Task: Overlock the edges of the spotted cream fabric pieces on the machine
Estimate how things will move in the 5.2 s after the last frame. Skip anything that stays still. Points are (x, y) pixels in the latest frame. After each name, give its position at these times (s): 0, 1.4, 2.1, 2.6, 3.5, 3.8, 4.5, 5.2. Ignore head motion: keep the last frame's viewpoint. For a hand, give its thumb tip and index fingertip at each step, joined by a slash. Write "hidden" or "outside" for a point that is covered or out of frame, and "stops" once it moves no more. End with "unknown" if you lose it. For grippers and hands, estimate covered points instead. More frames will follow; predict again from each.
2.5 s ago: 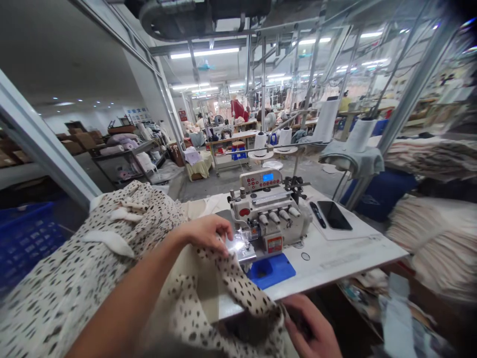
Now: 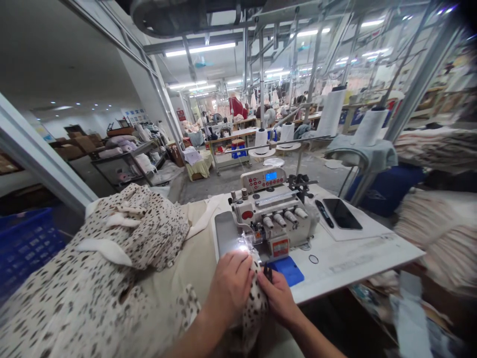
spotted cream fabric strip: (253, 308) (249, 322) (257, 321) (258, 320) (252, 306) (252, 302) (251, 289) (247, 271)
left hand: (251, 271)/(257, 260) (258, 282)/(262, 270) (259, 283)/(262, 271) (258, 282)/(263, 270) (248, 271)/(256, 263) (248, 270)/(255, 262) (244, 255)/(245, 247) outside
right hand: (258, 272)/(251, 278) (259, 271)/(250, 274) (259, 271)/(250, 273) (259, 271)/(250, 274) (251, 280)/(249, 280) (252, 277)/(249, 278) stops

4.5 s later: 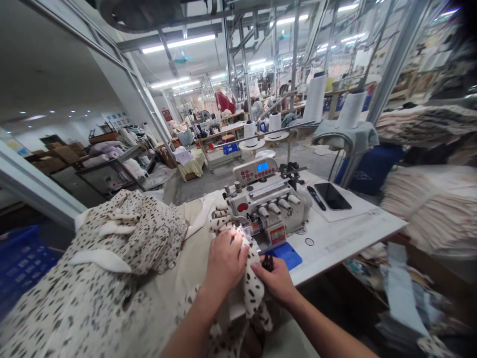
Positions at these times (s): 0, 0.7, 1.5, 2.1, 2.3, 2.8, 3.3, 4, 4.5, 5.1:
spotted cream fabric strip: (253, 278) (248, 263) (246, 273) (243, 257) (242, 245) (242, 243) (237, 235) (232, 230) (227, 227) (223, 236)
left hand: (244, 248)/(244, 239) outside (245, 320)/(249, 300) (237, 302)/(247, 291) (247, 270)/(255, 263) (248, 264)/(252, 260) (251, 263)/(256, 257) (251, 262)/(256, 259) (249, 254)/(248, 256) (259, 268)/(261, 264)
right hand: (252, 265)/(251, 268) (255, 267)/(255, 270) (258, 272)/(257, 269) (247, 275)/(249, 278) (248, 274)/(251, 277) (251, 267)/(252, 271) (254, 264)/(254, 268) (251, 267)/(251, 271) (255, 265)/(254, 268) (259, 260)/(255, 266)

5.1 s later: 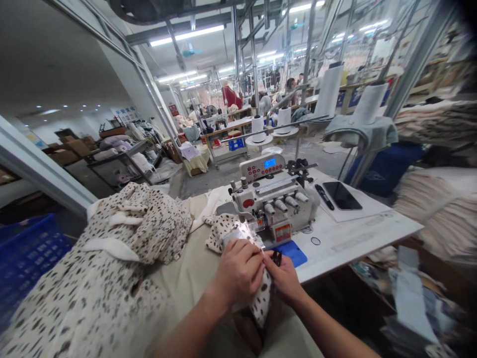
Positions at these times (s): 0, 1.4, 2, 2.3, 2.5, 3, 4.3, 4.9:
spotted cream fabric strip: (227, 231) (234, 230) (235, 230) (230, 225) (227, 221) (218, 211) (281, 287) (272, 309)
black thread snips: (277, 259) (277, 257) (277, 257) (278, 257) (278, 256) (277, 258) (297, 247) (328, 284)
left hand: (263, 264)/(266, 260) (263, 263)/(267, 257) (263, 262)/(268, 256) (262, 262)/(266, 254) (259, 259)/(264, 250) (239, 235)/(241, 230) outside/(265, 342) (235, 330)/(227, 345)
right hand: (263, 256)/(259, 261) (265, 256)/(261, 261) (265, 254)/(262, 260) (264, 254)/(262, 263) (264, 253)/(260, 262) (265, 254)/(260, 260) (279, 255)/(283, 248) (308, 278)/(307, 270)

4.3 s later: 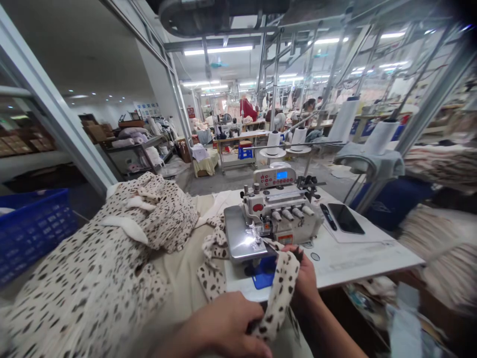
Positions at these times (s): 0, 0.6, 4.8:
spotted cream fabric strip: (279, 288) (270, 304) (200, 353)
black thread snips: (298, 256) (326, 290) (281, 296)
left hand: outside/(259, 336) (235, 315)/(225, 329) unknown
right hand: (280, 260)/(284, 254) (306, 283)/(307, 275) (278, 301)/(265, 282)

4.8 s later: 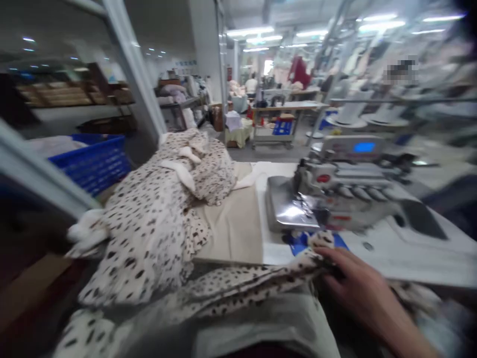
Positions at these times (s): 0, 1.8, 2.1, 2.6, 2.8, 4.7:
spotted cream fabric strip: hidden hidden (214, 172) (231, 175) (245, 184) (260, 227)
black thread snips: (329, 266) hidden (286, 252) (289, 253) (290, 253) hidden

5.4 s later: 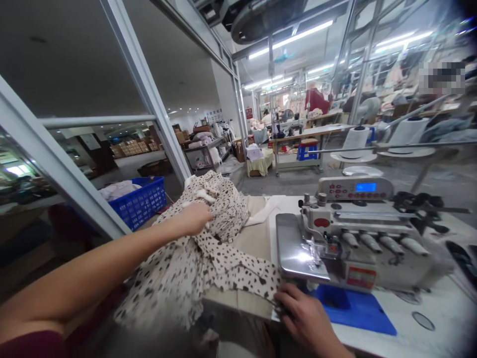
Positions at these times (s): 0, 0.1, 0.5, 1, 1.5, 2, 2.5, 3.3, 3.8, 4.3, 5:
spotted cream fabric strip: (242, 268) (242, 270) (247, 277) (262, 283) (263, 277) (266, 284) (251, 276) (242, 263) (250, 260) stops
black thread snips: hidden hidden hidden hidden (285, 286) (296, 283) (300, 286) (314, 285) (338, 287) hidden hidden
left hand: (204, 226)/(209, 228) (215, 236)/(220, 238) (252, 268)/(250, 260) (238, 241)/(246, 240) (259, 270)/(258, 274) (273, 276)/(270, 283) (280, 276)/(274, 274) (297, 272)/(293, 263) (313, 264)/(315, 269) (315, 276)/(321, 273) (315, 276)/(320, 272)
right hand: (292, 313)/(275, 301) (290, 314)/(273, 301) (277, 308)/(270, 305) (238, 299)/(233, 298) (269, 277)/(274, 288) (275, 276)/(276, 282) (283, 276)/(280, 283) (296, 278)/(299, 291) (316, 270)/(313, 281) (344, 269)/(344, 293) (336, 270)/(343, 285)

